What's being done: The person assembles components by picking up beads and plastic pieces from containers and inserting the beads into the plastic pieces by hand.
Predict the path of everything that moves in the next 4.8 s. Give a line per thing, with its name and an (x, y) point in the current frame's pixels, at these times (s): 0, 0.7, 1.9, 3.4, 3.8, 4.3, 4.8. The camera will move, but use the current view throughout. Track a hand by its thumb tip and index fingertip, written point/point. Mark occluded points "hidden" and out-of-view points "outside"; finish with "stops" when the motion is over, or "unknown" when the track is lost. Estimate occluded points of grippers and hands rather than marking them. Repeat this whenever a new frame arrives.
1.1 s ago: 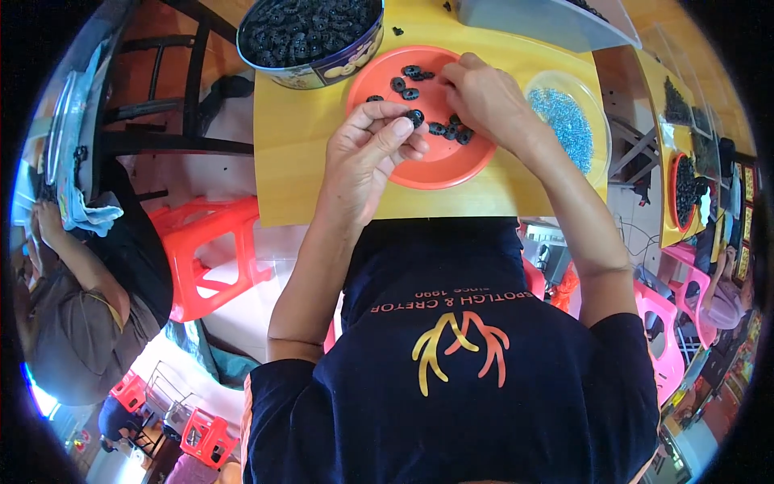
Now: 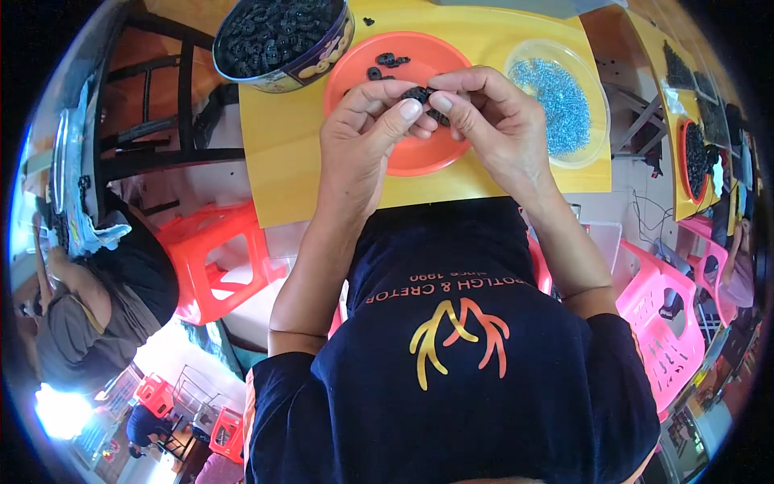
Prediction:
black oval plastic piece: (416, 96) (437, 84) (447, 105) (427, 106) (422, 98) (416, 89) (422, 88)
left hand: (411, 105)/(413, 88) (431, 93)/(431, 79) (445, 110)/(443, 101) (431, 111)/(429, 102) (421, 103)/(420, 94) (413, 95)/(417, 84) (419, 93)/(423, 85)
right hand: (443, 100)/(434, 87) (458, 94)/(457, 81) (465, 108)/(476, 108) (445, 105)/(450, 104) (437, 98)/(440, 100) (440, 92)/(428, 75) (450, 78)/(449, 98)

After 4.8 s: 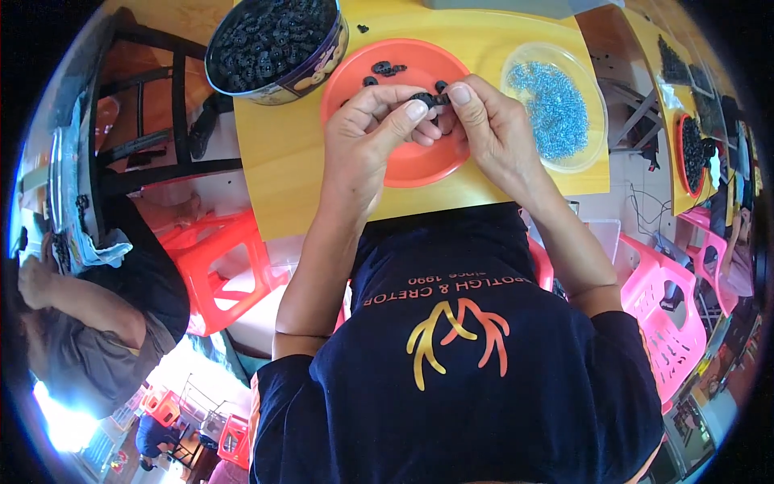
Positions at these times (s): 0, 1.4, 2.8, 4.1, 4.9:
black oval plastic piece: (422, 100) (350, 109) (417, 94) (402, 93) (408, 99)
small black plastic insert: (441, 99) (403, 107) hidden (418, 86) (425, 94)
left hand: (419, 106)/(423, 96) (344, 117)/(345, 99) (415, 105)/(408, 91) (399, 103)/(397, 88) (402, 115)/(397, 107)
right hand: (450, 90)/(448, 109) (408, 120)/(400, 107) (441, 105)/(433, 90) (439, 80)/(434, 92) (397, 103)/(419, 113)

